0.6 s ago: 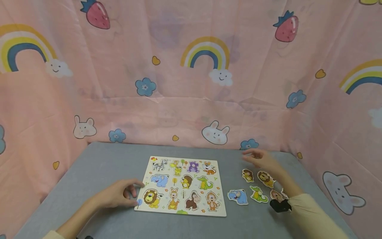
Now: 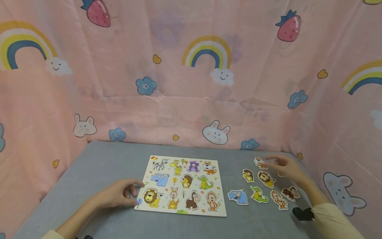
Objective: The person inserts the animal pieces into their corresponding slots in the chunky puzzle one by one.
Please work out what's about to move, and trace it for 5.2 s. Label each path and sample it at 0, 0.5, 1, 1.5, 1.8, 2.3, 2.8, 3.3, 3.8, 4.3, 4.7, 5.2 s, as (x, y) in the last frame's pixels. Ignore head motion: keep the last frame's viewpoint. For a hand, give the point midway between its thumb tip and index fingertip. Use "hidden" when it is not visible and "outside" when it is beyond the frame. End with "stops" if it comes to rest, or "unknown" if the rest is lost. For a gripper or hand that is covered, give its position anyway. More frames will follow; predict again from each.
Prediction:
orange and white fox puzzle piece: (261, 163) (261, 163) (261, 163) (261, 163) (261, 163) (261, 163) (260, 163) (260, 162) (263, 161) (260, 159) (253, 160) (242, 160)
right hand: (270, 161) (275, 162) (269, 162) (266, 161) (266, 160) (265, 161) (264, 162) (265, 162) (268, 161) (266, 159) (258, 159) (248, 160)

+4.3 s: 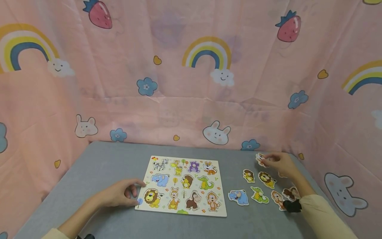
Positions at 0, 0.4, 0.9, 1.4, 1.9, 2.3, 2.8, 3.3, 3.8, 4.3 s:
orange and white fox puzzle piece: (261, 159) (253, 160) (243, 160) (230, 163) (219, 164) (212, 164) (211, 166) stops
right hand: (266, 159) (258, 160) (249, 160) (236, 163) (225, 163) (219, 164) (216, 166) stops

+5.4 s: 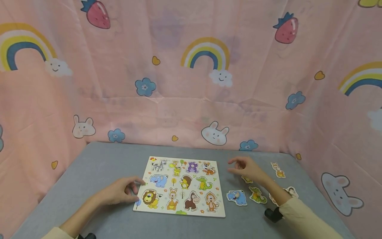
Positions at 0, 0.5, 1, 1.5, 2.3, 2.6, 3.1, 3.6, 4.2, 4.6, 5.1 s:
blue elephant puzzle piece: (237, 197) (237, 197) (237, 197) (237, 197) (236, 197) (236, 197) (234, 194) (228, 183) (203, 175) (191, 170) (177, 170)
right hand: (233, 166) (240, 176) (243, 187) (242, 193) (239, 197) (239, 196) (239, 193) (232, 183) (209, 174) (197, 170) (183, 169)

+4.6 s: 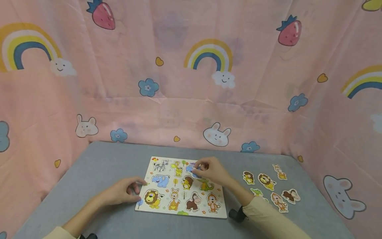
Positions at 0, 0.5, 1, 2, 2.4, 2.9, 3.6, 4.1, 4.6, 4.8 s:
blue elephant puzzle piece: (193, 171) (179, 171) (170, 174) (160, 180) stops
right hand: (199, 171) (185, 170) (176, 172) (165, 179) (166, 180) (165, 180) (165, 180) (166, 175) (177, 170) (184, 169)

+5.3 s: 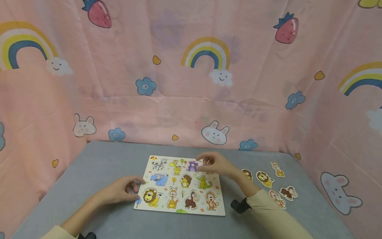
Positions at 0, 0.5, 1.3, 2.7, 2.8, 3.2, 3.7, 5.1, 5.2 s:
brown and yellow hedgehog puzzle piece: (247, 174) (247, 174) (247, 174) (247, 175) (247, 175) (246, 173) (236, 172) (201, 172) (199, 173)
right hand: (203, 164) (235, 164) (255, 170) (251, 174) (251, 174) (250, 172) (241, 171) (206, 171) (204, 171)

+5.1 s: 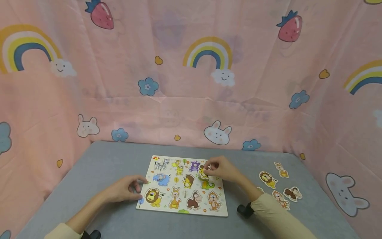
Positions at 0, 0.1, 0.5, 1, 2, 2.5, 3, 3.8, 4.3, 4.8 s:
brown and yellow hedgehog puzzle piece: (204, 173) (202, 173) (194, 177) (189, 179) stops
right hand: (209, 171) (207, 171) (199, 175) (195, 177) (194, 179) (194, 180) (194, 180) (194, 180) (193, 179) (201, 173)

